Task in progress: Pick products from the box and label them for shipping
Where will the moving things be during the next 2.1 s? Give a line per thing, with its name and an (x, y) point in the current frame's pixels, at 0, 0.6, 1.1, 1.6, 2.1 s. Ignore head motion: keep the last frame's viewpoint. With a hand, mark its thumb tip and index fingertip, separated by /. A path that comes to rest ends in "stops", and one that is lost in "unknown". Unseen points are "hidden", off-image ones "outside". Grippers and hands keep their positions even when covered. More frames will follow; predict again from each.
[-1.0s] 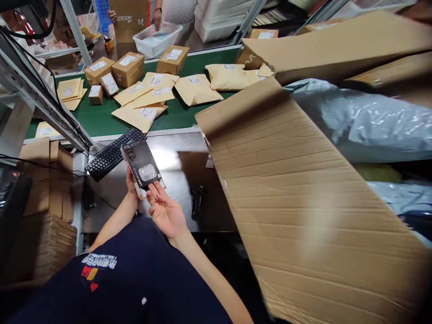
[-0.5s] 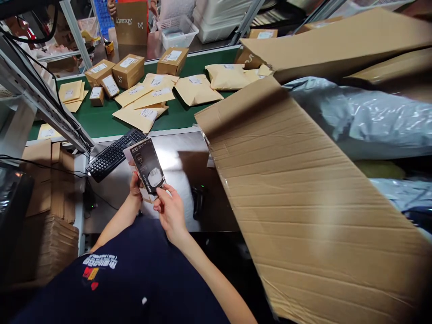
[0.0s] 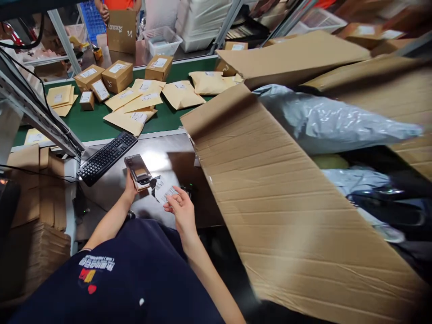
small black packet with white barcode label: (162, 190) (147, 186) (141, 194) stops
left hand: (130, 165)/(138, 169) (148, 188)/(145, 185) (138, 191)/(141, 176) (138, 191)/(141, 183) (140, 188)/(138, 190)
right hand: (165, 195)/(172, 188) (151, 200)/(151, 196) (142, 199)/(144, 197) (143, 189)/(146, 192) (145, 180)/(146, 181)

